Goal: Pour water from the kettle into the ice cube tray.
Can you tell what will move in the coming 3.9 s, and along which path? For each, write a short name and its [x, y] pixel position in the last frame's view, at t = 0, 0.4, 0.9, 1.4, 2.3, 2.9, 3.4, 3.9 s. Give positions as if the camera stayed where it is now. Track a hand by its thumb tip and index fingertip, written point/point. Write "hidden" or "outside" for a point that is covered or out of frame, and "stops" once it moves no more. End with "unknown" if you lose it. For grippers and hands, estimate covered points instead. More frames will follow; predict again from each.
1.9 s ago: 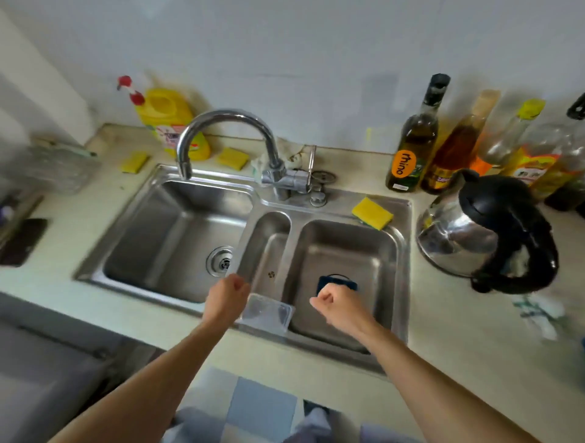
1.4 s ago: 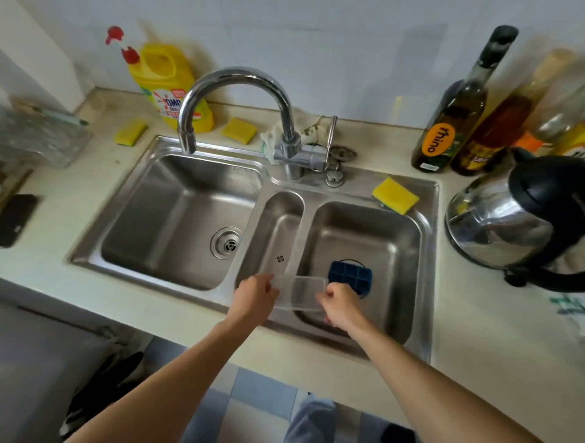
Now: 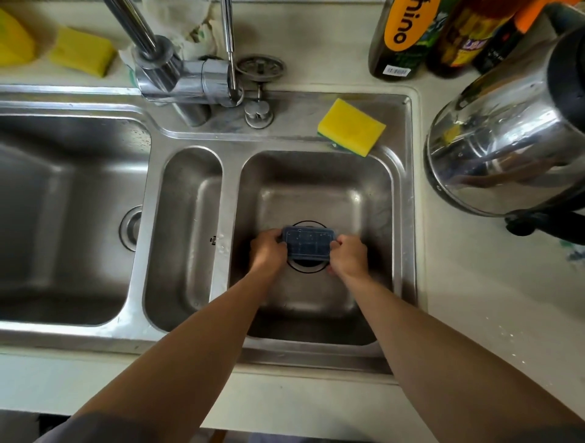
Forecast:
clear plastic tray lid: [308, 242] [313, 245] [372, 265] [363, 254] [378, 210] [309, 123] [314, 147] [344, 238]
blue ice cube tray: [308, 245] [313, 249] [377, 276] [366, 265] [382, 220] [303, 133] [308, 157] [345, 246]
left hand: [280, 244]/[287, 234] [286, 194]/[284, 219] [339, 192]/[335, 227] [343, 157]/[330, 206] [380, 91]/[354, 197] outside/[273, 69] [282, 19]/[278, 83] [318, 193]/[311, 214]
right hand: [336, 243]/[331, 246] [337, 247]/[335, 259] [403, 206]/[416, 268] [404, 203]/[406, 186] [440, 0]/[411, 154] [297, 180]/[290, 138] [310, 205]/[294, 168] [375, 265]/[371, 247]

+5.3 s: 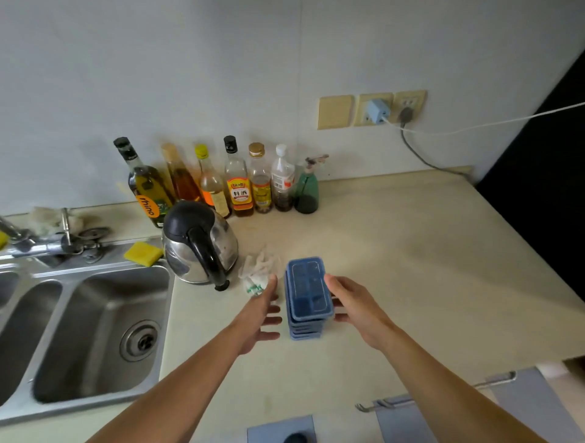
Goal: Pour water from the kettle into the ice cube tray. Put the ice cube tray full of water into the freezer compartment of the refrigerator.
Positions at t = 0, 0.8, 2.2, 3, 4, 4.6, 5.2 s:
clear plastic tray lid: [309, 288] [330, 293] [581, 260] outside stops
blue ice cube tray: [309, 290] [330, 296] [577, 263] [581, 254] stops
left hand: [275, 275]/[284, 295] [313, 276]/[320, 300] [545, 249]/[543, 271] outside outside outside outside
right hand: [324, 275]/[320, 283] [346, 287]/[324, 300] outside/[550, 273] outside outside outside outside

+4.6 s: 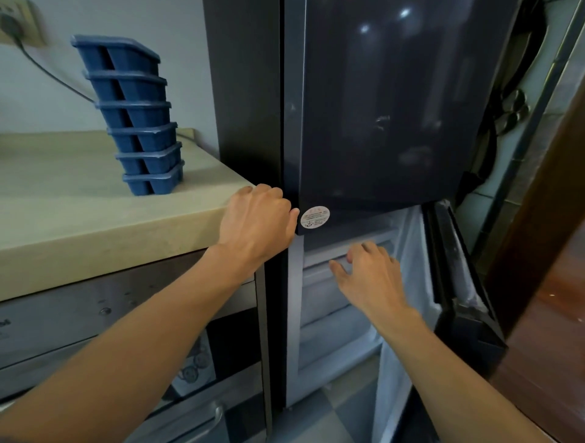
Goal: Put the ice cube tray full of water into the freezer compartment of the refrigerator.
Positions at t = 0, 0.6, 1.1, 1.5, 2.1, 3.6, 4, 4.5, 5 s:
clear plastic tray lid: [116, 45] [116, 45] [116, 45] [116, 45] [116, 45] [127, 50] [142, 53] [194, 38] [301, 119]
blue ice cube tray: [117, 56] [117, 56] [117, 56] [117, 56] [117, 56] [129, 63] [144, 64] [195, 51] [301, 130]
blue ice cube tray: [127, 87] [127, 87] [127, 87] [127, 87] [127, 87] [127, 87] [134, 92] [139, 89] [213, 116]
freezer door: [439, 338] [490, 335] [528, 319] [535, 315] [541, 316] hidden hidden hidden hidden
shallow white freezer drawer: [343, 248] [343, 248] [352, 235] [358, 242] [380, 252] hidden hidden hidden [375, 260]
left hand: [296, 202]/[278, 216] [367, 270]/[359, 265] [351, 269]/[345, 243] [355, 266]/[346, 251] [379, 285]/[373, 264] [148, 108]/[71, 57] [147, 90]/[95, 48] [144, 83]/[127, 72] [239, 126]/[217, 106]
right hand: [332, 260]/[350, 260] [416, 240]/[436, 227] [455, 240]/[478, 213] [468, 251]/[487, 215] [454, 244]/[469, 222] [144, 47]/[134, 45] [139, 61]/[158, 48] [198, 47]/[222, 45] [313, 131]/[329, 116]

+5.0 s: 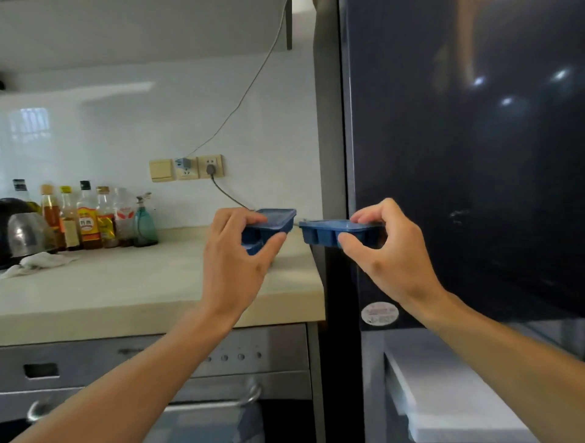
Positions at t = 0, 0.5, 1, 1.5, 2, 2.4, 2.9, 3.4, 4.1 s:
clear plastic tray lid: [340, 225] [458, 361] [514, 377] [508, 346] [511, 344] [515, 344] [511, 337] hidden hidden
blue ice cube tray: [340, 233] [458, 369] [514, 384] [509, 352] [512, 350] [515, 350] [517, 343] stops
blue ice cube tray: [270, 226] [388, 358] [471, 375] [485, 353] [485, 351] [485, 348] [486, 343] stops
left hand: [278, 235]/[264, 222] [408, 390]/[394, 366] [489, 385]/[475, 378] [497, 363]/[478, 344] [497, 364]/[478, 341] [499, 371]/[483, 351] [493, 379]/[480, 356] [357, 310]/[358, 313] [200, 253]/[196, 253]
right hand: [341, 237]/[357, 223] [455, 379]/[475, 366] [510, 391]/[536, 386] [516, 368]/[514, 348] [532, 370]/[527, 365] [531, 382]/[522, 365] [506, 372]/[512, 372] [375, 296]/[400, 321] [210, 222]/[239, 215]

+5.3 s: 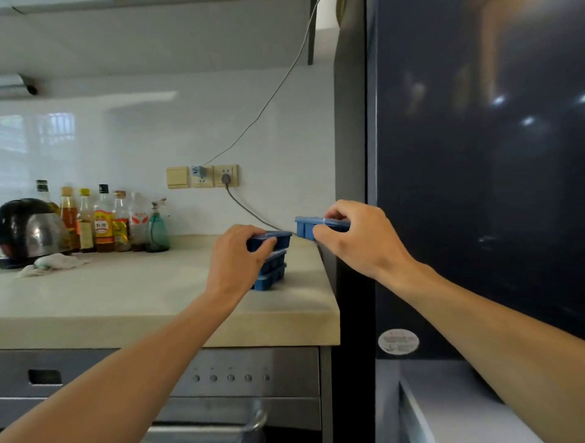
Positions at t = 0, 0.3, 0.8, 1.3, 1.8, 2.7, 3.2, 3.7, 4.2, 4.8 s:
blue ice cube tray: [322, 228] [396, 284] [533, 392] [514, 414] [482, 395] [481, 379] stops
blue ice cube tray: [269, 241] [296, 273] [453, 372] [474, 403] [445, 390] [436, 379] stops
blue ice cube tray: [271, 263] [271, 263] [271, 263] [271, 263] [271, 263] [271, 263] [271, 263] [255, 266] [287, 249] [370, 318]
blue ice cube tray: [269, 279] [269, 279] [269, 279] [269, 279] [269, 279] [269, 279] [269, 279] [269, 279] [264, 274] [305, 279]
left hand: [268, 238]/[265, 236] [314, 275]/[308, 269] [468, 384]/[449, 364] [486, 403]/[471, 405] [460, 413]/[451, 398] [470, 413]/[462, 390] [345, 343]/[342, 356] [204, 288]/[205, 301] [270, 285]/[257, 264] [308, 282]/[306, 273]
right hand: [316, 228]/[323, 230] [394, 293]/[395, 283] [537, 406]/[535, 393] [503, 421]/[518, 414] [481, 413]/[479, 391] [481, 407]/[484, 409] [383, 322]/[425, 352] [226, 259]/[252, 252] [276, 254]/[289, 253] [368, 324]/[361, 310]

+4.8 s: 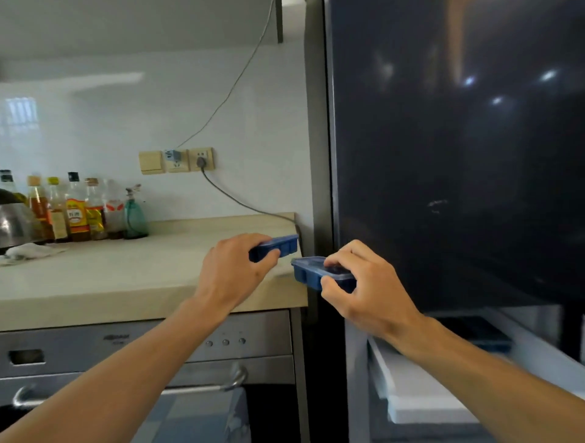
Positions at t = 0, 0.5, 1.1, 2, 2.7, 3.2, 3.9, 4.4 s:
blue ice cube tray: [324, 273] [458, 349] [532, 364] [543, 350] [500, 321] [500, 321] hidden hidden
blue ice cube tray: [272, 248] [398, 320] [482, 354] [505, 355] [478, 322] [478, 322] hidden hidden
shallow white freezer drawer: [462, 375] [462, 375] [462, 375] [462, 375] [448, 343] [441, 329] [458, 347] [458, 347]
left hand: [274, 249]/[273, 242] [396, 330]/[383, 305] [494, 373]/[466, 359] [507, 378]/[500, 370] [451, 401]/[446, 378] [427, 387]/[422, 360] [439, 342]/[425, 338] [376, 299]/[368, 291]
right hand: [323, 279]/[320, 269] [460, 345]/[456, 342] [519, 368]/[537, 366] [526, 395]/[528, 380] [486, 366]/[489, 355] [497, 379]/[499, 348] outside outside

